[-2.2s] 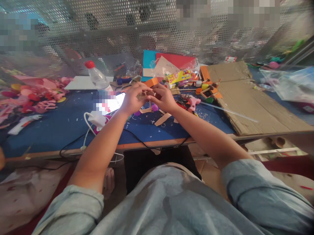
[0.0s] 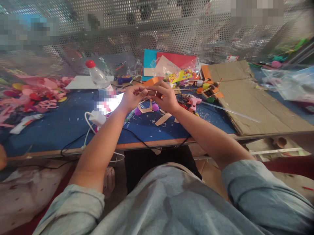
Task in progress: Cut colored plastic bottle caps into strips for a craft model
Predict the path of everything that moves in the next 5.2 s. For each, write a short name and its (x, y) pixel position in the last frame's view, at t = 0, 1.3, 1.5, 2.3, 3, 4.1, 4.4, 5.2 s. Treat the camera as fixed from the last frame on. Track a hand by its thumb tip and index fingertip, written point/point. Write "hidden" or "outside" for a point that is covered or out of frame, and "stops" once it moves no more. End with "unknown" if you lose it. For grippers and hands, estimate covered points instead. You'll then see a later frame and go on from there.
left hand: (149, 90)/(148, 93) (150, 94)/(148, 89) (149, 94)/(148, 88) (148, 89)/(148, 91) (150, 102)/(149, 92) stops

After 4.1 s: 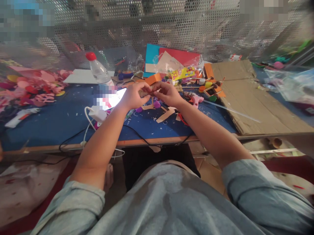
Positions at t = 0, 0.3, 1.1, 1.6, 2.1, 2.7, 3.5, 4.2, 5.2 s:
right hand: (151, 94)/(153, 92) (151, 94)/(154, 93) (153, 94)/(154, 92) (153, 97)/(155, 92) (153, 99)/(153, 91) stops

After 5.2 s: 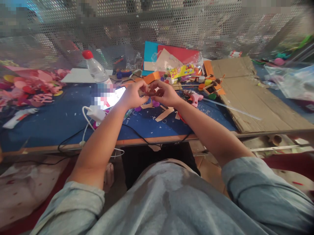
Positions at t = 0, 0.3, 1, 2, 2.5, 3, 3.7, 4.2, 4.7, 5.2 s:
left hand: (146, 98)/(145, 93) (146, 98)/(144, 95) (147, 99)/(144, 96) (148, 99)/(144, 96) (148, 99)/(144, 96) (147, 99)/(142, 97) (137, 85)/(137, 84) (138, 90)/(144, 87) (141, 95)/(146, 86) (140, 96)/(147, 87)
right hand: (151, 99)/(150, 90) (149, 99)/(150, 91) (150, 99)/(149, 90) (153, 100)/(149, 91) (150, 99)/(148, 90) (148, 101)/(148, 92) (157, 87)/(155, 86) (158, 101)/(151, 93) (158, 105)/(150, 96) (160, 102)/(149, 92)

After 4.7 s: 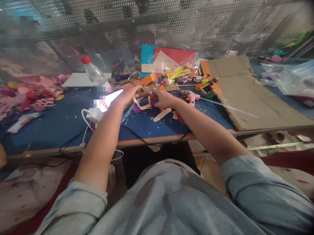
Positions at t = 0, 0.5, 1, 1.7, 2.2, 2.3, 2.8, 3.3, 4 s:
wooden stick model with purple cap wheels: (144, 103) (147, 105) (147, 105) (149, 106) (153, 102) (154, 102) (154, 100) (157, 97) (150, 104)
left hand: (139, 96)/(144, 88) (139, 97)/(146, 88) (140, 95)/(142, 93) (139, 91)/(140, 92) (142, 92)/(141, 89) (143, 91)/(140, 90) (143, 89)/(140, 90) (139, 84)/(138, 84) (140, 84)/(138, 86)
right hand: (156, 106)/(148, 97) (158, 103)/(147, 94) (152, 104)/(147, 96) (150, 102)/(152, 99) (151, 98)/(152, 96) (151, 97)/(151, 95) (154, 96)/(152, 93) (160, 91)/(154, 84) (148, 101)/(149, 102)

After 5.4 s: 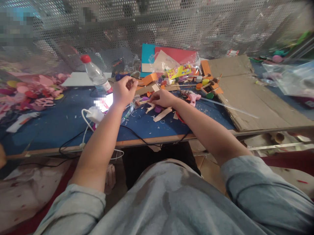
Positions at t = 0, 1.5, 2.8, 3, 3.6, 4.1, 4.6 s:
right hand: (152, 103)/(150, 103) (158, 105)/(154, 105) (147, 103)/(152, 102) (147, 103)/(153, 102) (149, 102)/(154, 101) (148, 104)/(153, 104) (145, 98)/(146, 91)

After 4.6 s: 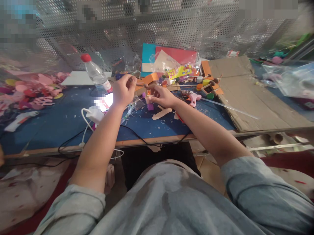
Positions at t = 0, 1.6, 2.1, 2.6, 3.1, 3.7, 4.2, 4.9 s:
thin rubber band: hidden hidden hidden hidden hidden hidden (146, 85) (146, 92)
left hand: (137, 78)/(136, 82) (139, 79)/(137, 86) (139, 79)/(136, 87) (138, 78)/(138, 85) (138, 77)/(138, 84) (141, 81)/(140, 84) (146, 86)/(144, 89) (136, 83)/(155, 96)

